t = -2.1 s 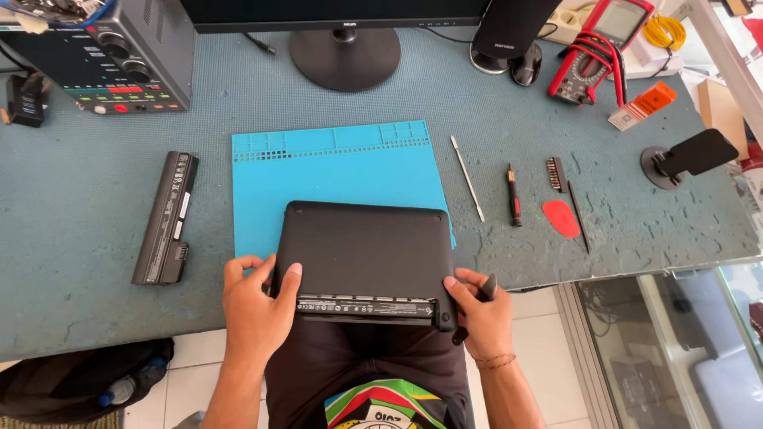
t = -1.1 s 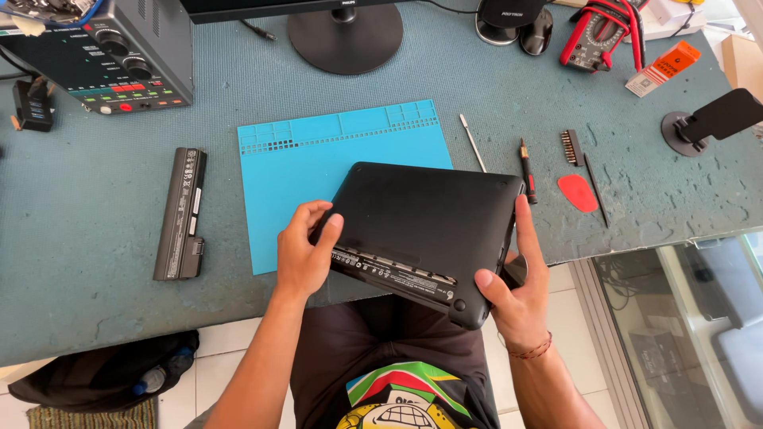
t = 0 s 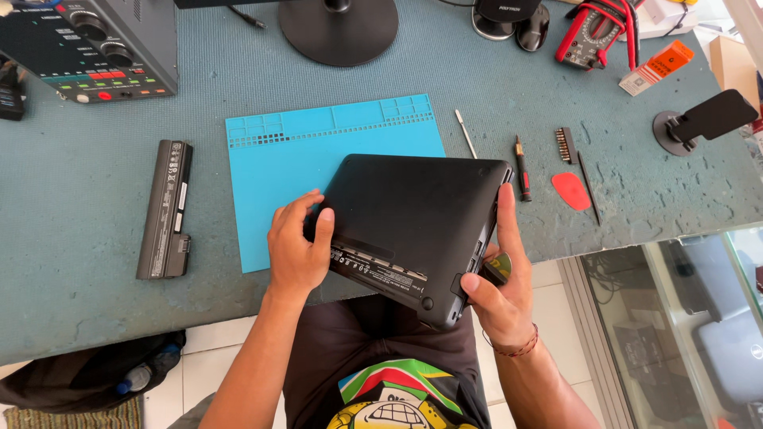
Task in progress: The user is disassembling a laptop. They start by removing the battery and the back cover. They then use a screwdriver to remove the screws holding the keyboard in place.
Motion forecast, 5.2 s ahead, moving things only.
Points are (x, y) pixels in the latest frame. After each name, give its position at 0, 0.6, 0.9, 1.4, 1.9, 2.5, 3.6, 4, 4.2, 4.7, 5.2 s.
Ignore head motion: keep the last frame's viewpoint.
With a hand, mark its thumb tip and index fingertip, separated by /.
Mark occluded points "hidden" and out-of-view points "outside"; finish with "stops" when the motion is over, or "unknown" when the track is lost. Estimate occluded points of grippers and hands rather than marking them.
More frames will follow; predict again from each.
black laptop: (408, 234) (421, 230) (408, 232) (408, 228) (386, 211) (374, 216) (367, 223) (365, 225) (366, 224) (361, 222) (356, 213)
black-handled pry knife: (495, 269) (497, 268) (498, 267) (500, 267) (491, 270) (503, 200) (488, 219) (489, 229) (488, 228) (464, 250) (450, 260)
left hand: (329, 210)/(323, 200) (381, 278)/(353, 187) (477, 361)/(475, 250) (480, 333)/(475, 249) (427, 321)/(427, 232) (400, 330)/(408, 241) (392, 337)/(395, 259) (391, 343)/(398, 272) (392, 340)/(396, 268) (390, 343)/(401, 273) (397, 325)/(405, 261)
right hand: (473, 276)/(508, 195) (485, 278)/(520, 202) (478, 271)/(507, 199) (475, 266)/(502, 203) (491, 259)/(478, 215) (507, 203)/(486, 178) (488, 223)/(477, 214) (477, 243)/(469, 232) (473, 239)/(460, 228) (450, 266)/(445, 272) (435, 268)/(432, 271)

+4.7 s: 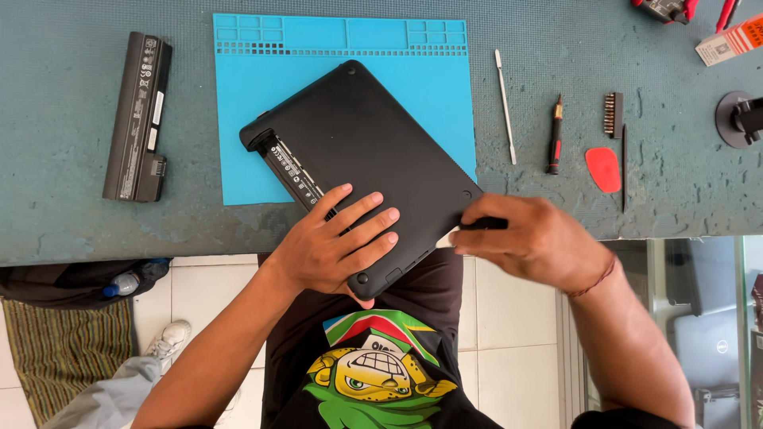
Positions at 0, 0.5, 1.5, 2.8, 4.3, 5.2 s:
black laptop: (364, 174) (359, 161) (356, 151) stops
black-handled pry knife: (479, 225) (458, 232) (407, 263) (416, 262) (459, 231) (470, 218)
left hand: (377, 314)/(402, 241) (387, 291)/(407, 225) (384, 277)/(405, 219) (379, 273)/(395, 235) (385, 261)/(400, 232) (388, 264)/(402, 228)
right hand: (459, 241)/(451, 246) (439, 238)/(436, 239) (398, 276)/(384, 267) (403, 268)/(399, 266) (438, 238)/(432, 230) (451, 223)/(442, 220)

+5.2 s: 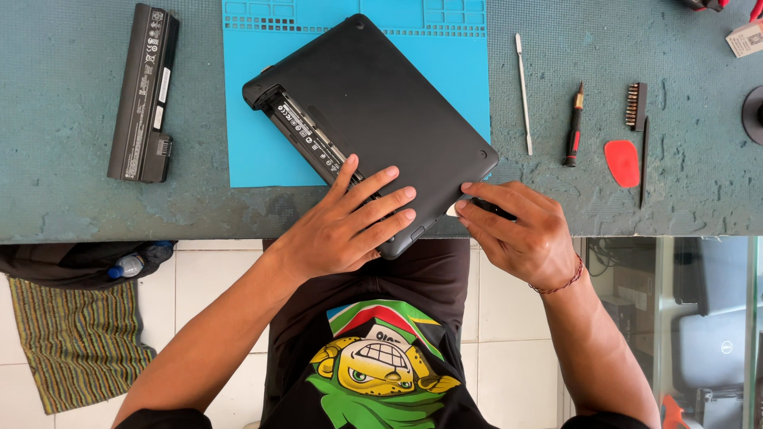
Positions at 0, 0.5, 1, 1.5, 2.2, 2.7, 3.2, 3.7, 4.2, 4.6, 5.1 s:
black-handled pry knife: (486, 209) (486, 207) (452, 214) (438, 210) (419, 227) (488, 209) (473, 222) (468, 223) (468, 223) (488, 208) (484, 197)
left hand: (399, 253)/(416, 217) (397, 252)/(415, 220) (377, 242)/(396, 217) (374, 241)/(395, 218) (388, 262)/(388, 223) (387, 257)/(389, 226) (390, 244)/(391, 224) (404, 221)/(406, 213) (411, 214)/(415, 201) (412, 222)/(416, 211) (447, 188)/(443, 152)
right hand: (466, 213)/(458, 210) (463, 211)/(457, 209) (427, 219)/(434, 222) (427, 220)/(438, 228) (406, 235)/(414, 240) (488, 185)/(479, 181) (475, 189)/(471, 184) (470, 192)/(473, 180) (469, 190)/(476, 179) (472, 180)/(473, 183) (476, 180)/(473, 182)

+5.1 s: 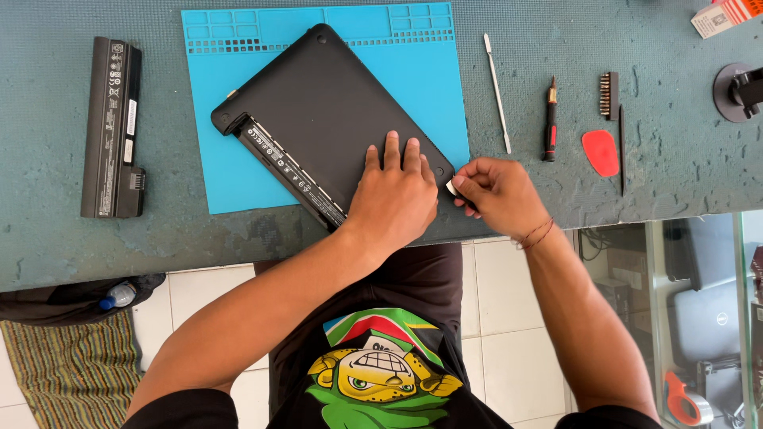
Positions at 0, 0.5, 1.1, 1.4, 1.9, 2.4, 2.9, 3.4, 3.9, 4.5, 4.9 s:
black-handled pry knife: (466, 199) (459, 198) (473, 166) (463, 161) (447, 162) (447, 157) (453, 150) (439, 125) (433, 121) (418, 113) (397, 88)
left hand: (428, 195)/(420, 159) (444, 182)/(420, 170) (418, 176)/(422, 168) (417, 176)/(423, 168) (422, 179)/(424, 169) (424, 179)/(425, 169) (428, 180)/(428, 174) (429, 178)/(428, 173) (441, 189)/(425, 151) (428, 157)/(391, 107) (353, 113)/(306, 45)
right hand: (456, 183)/(454, 185) (459, 182)/(454, 191) (469, 159)/(462, 160) (460, 156)/(455, 157) (451, 163)/(449, 166) (456, 157)/(460, 166) (451, 150)/(447, 154) (426, 123)/(429, 126) (424, 121)/(421, 123) (402, 110)/(406, 116) (385, 82)/(390, 92)

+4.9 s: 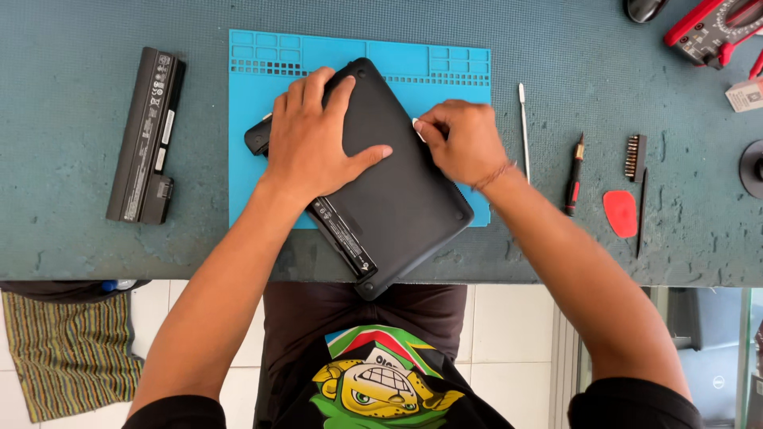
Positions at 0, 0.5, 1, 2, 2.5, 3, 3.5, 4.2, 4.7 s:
black laptop: (361, 178) (360, 177) (364, 186) (361, 188) (365, 186) (368, 190) stops
black-handled pry knife: (430, 130) (421, 112) (430, 120) (411, 78) (416, 63) (385, 58) (329, 72) (317, 76) (314, 74)
left hand: (386, 150)/(350, 80) (389, 157)/(354, 80) (392, 183)/(377, 100) (299, 134)/(281, 95) (318, 141)/(310, 98) (320, 137)/(316, 97) (333, 135)/(303, 105) (283, 140)/(284, 111) (285, 140)/(275, 115)
right hand: (420, 123)/(423, 132) (402, 105)/(409, 118) (419, 114)/(419, 122) (406, 82)/(407, 84) (403, 60)/(400, 69) (372, 65)/(373, 78) (314, 82)/(323, 92) (303, 101)/(318, 104) (300, 102)/(318, 106)

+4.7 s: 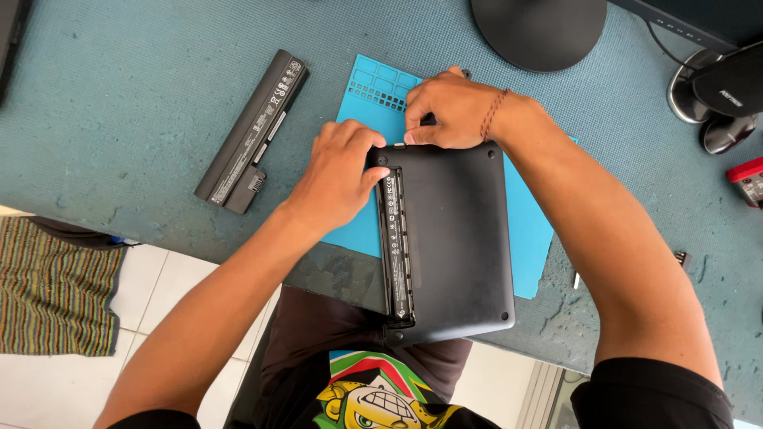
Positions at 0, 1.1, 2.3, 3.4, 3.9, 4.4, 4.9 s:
black-handled pry knife: (429, 119) (392, 120) (392, 119) hidden (564, 218) (576, 270) (576, 270)
thin silver metal spudger: (577, 280) hidden hidden hidden (597, 197) (594, 233) (594, 233)
left hand: (384, 170)/(383, 146) (383, 169)/(374, 144) (382, 172)/(354, 165) (382, 171)/(371, 147) (392, 168)/(386, 148) (393, 165)/(392, 140) (386, 182)/(388, 156)
right hand: (408, 140)/(421, 147) (379, 130)/(390, 137) (380, 137)/(385, 143) (430, 62)/(443, 78) (566, 219)/(584, 196) (570, 299)/(581, 299) (503, 320)/(531, 308)

